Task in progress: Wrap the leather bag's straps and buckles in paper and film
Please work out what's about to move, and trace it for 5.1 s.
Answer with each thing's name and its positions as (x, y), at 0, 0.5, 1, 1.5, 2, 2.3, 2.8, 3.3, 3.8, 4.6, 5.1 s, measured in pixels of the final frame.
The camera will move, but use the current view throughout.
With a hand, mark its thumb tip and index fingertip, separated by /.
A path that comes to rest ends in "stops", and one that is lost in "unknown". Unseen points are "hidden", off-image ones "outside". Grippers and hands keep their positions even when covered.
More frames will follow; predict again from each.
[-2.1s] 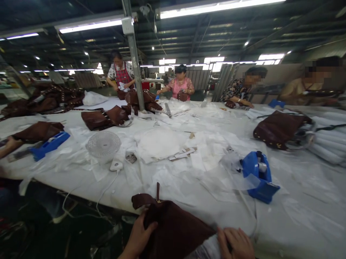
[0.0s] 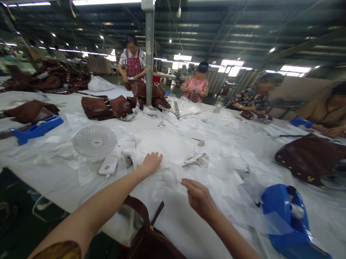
brown leather bag with straps: (154, 248) (154, 248) (154, 248) (154, 248) (154, 248) (154, 248) (154, 248) (154, 248) (154, 248) (154, 248) outside
small white wrapping paper piece: hidden hidden hidden hidden hidden hidden hidden (160, 143) (178, 172) (167, 232) (179, 228)
large thin white paper sheet: (162, 145) (164, 145) (163, 141) (163, 138) (162, 139) (164, 138) (164, 139) (164, 139) (164, 148) stops
left hand: (161, 166)/(163, 157) (150, 137)/(151, 139) (148, 135)/(149, 136) (149, 134)/(149, 134) (147, 134)/(148, 134) (149, 134)/(150, 135) (150, 136)/(150, 136) (146, 135)/(147, 136) (165, 156)/(167, 154) (177, 207)/(166, 215) (154, 228)/(145, 235)
right hand: (190, 187)/(179, 182) (181, 189)/(170, 181) (162, 149)/(158, 147) (144, 145)/(146, 146) (153, 144)/(154, 146) (149, 147)/(150, 145) (145, 150)/(147, 149) (156, 142)/(156, 146) (182, 163)/(182, 169) (176, 226)/(173, 229) (183, 221)/(184, 226)

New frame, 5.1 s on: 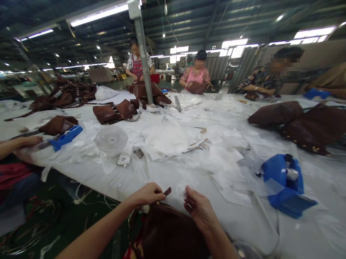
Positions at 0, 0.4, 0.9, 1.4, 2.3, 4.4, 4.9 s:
brown leather bag with straps: (170, 234) (171, 230) (171, 229) (171, 230) (171, 226) hidden hidden
small white wrapping paper piece: (184, 191) (181, 192) (184, 193) (185, 190) (175, 189) hidden hidden
left hand: (166, 195)/(160, 200) (163, 185)/(167, 192) (173, 195)/(173, 201) (174, 193)/(172, 202) (172, 192)/(172, 186) unknown
right hand: (186, 185)/(188, 191) (182, 187)/(184, 188) (186, 186)/(187, 186) (188, 185)/(188, 186) (179, 187)/(176, 189) unknown

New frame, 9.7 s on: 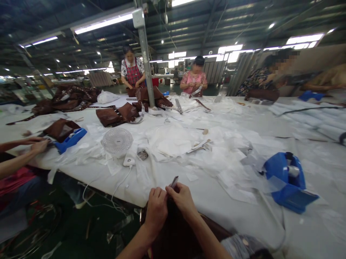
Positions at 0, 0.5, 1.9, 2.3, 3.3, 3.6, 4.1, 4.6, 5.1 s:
brown leather bag with straps: (177, 234) (173, 233) (174, 229) (190, 233) (194, 233) (195, 233) (177, 234) (177, 237) (175, 237)
strip of clear tape: hidden hidden hidden hidden (313, 208) (294, 216) (171, 196) stops
right hand: (166, 186)/(168, 188) (170, 184)/(170, 188) (176, 183)/(177, 184) (270, 181)/(265, 182) (318, 206)/(314, 211) (296, 216)/(292, 220) (171, 189)/(171, 199) stops

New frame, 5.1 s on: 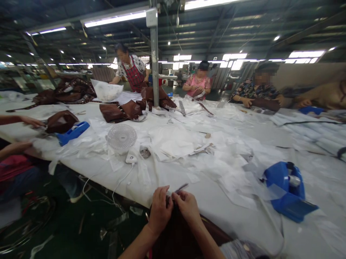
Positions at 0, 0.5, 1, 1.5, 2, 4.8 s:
small white wrapping paper piece: (181, 189) (176, 187) (172, 183) (178, 190) (180, 190) hidden
left hand: (168, 197)/(170, 189) (169, 195)/(170, 197) (167, 193)/(169, 195) (167, 194)/(170, 194) (170, 193)/(174, 192) unknown
right hand: (173, 191)/(174, 199) (174, 194)/(171, 193) (181, 190)/(180, 184) (171, 189)/(171, 190) (174, 189)/(176, 188) unknown

